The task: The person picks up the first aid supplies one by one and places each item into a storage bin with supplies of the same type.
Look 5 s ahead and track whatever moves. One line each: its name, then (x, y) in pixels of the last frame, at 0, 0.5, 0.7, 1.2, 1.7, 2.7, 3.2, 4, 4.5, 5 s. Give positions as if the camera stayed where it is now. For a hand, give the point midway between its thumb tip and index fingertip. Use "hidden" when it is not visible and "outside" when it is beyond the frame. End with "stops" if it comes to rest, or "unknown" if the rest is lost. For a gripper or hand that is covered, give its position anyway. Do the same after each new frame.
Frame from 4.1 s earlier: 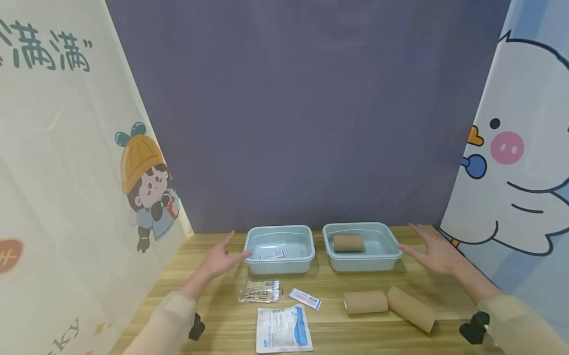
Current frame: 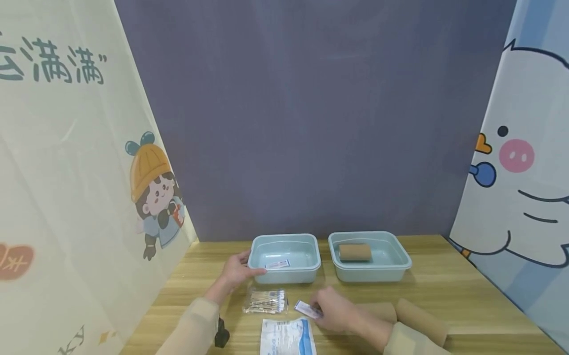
small white wrapped adhesive bandage: (309, 310) (309, 310) (309, 301) (305, 266) (296, 243) (292, 247) (290, 248) (289, 252) (289, 263) (289, 263)
right hand: (317, 321) (318, 317) (321, 310) (316, 272) (305, 247) (301, 251) (299, 254) (299, 257) (296, 256) (291, 253)

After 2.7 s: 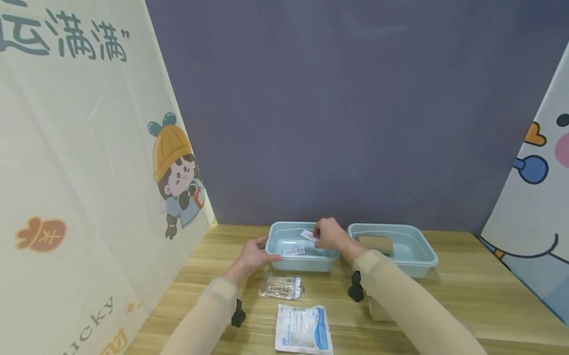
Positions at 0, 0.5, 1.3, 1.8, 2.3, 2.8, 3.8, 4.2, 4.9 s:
small white wrapped adhesive bandage: (310, 237) (309, 238) (308, 242) (308, 253) stops
right hand: (319, 242) (317, 244) (317, 247) (314, 246) (309, 244) (305, 244) (300, 276) (302, 287) (302, 308)

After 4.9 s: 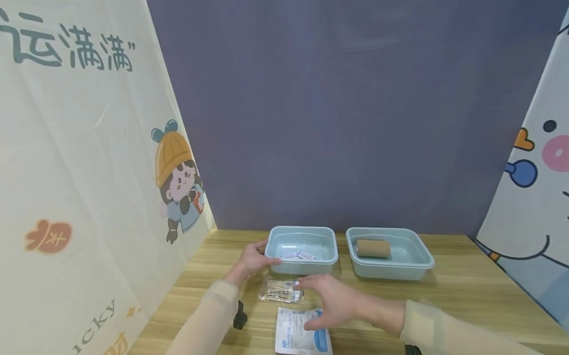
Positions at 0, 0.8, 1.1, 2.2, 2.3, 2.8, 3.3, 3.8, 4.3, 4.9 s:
white and blue gauze packet: (303, 331) (303, 331) (303, 331) (302, 331) (302, 332) (300, 332) (299, 334) (301, 325) (306, 305) (312, 278)
right hand: (300, 309) (299, 322) (300, 326) (300, 334) (300, 335) (298, 338) (298, 338) (303, 327) (310, 307) (317, 281)

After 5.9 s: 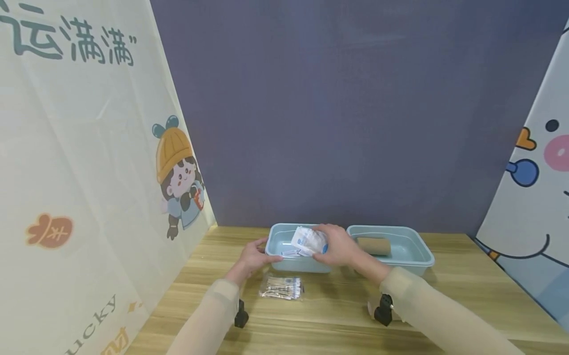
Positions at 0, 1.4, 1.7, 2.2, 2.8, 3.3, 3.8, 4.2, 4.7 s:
white and blue gauze packet: (309, 242) (302, 234) (301, 233) (299, 234) (299, 234) (300, 235) (299, 236) (302, 247) (302, 247)
right hand: (315, 243) (307, 237) (306, 238) (304, 238) (304, 240) (305, 241) (306, 241) (306, 242) (306, 237)

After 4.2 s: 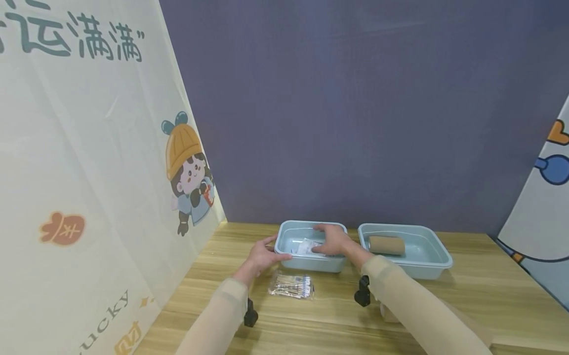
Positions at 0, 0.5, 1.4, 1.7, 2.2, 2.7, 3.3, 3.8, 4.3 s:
right hand: (316, 240) (316, 235) (304, 242) (300, 245) (296, 254) (297, 264) (295, 276) (294, 282) (294, 287)

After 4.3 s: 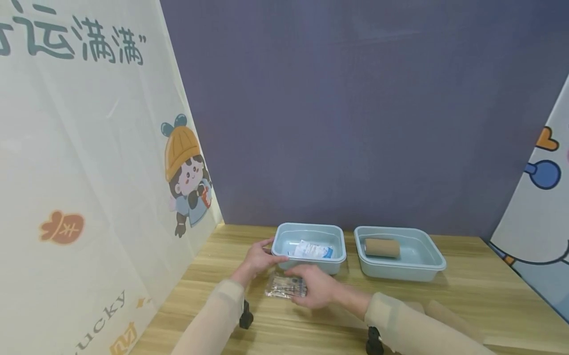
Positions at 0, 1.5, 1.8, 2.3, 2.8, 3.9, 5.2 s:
clear bag of cotton swabs: (287, 287) (285, 289) (286, 289) (289, 288) (293, 284) (304, 272) (310, 241)
right hand: (290, 288) (289, 293) (289, 292) (292, 292) (299, 289) (311, 276) (316, 241)

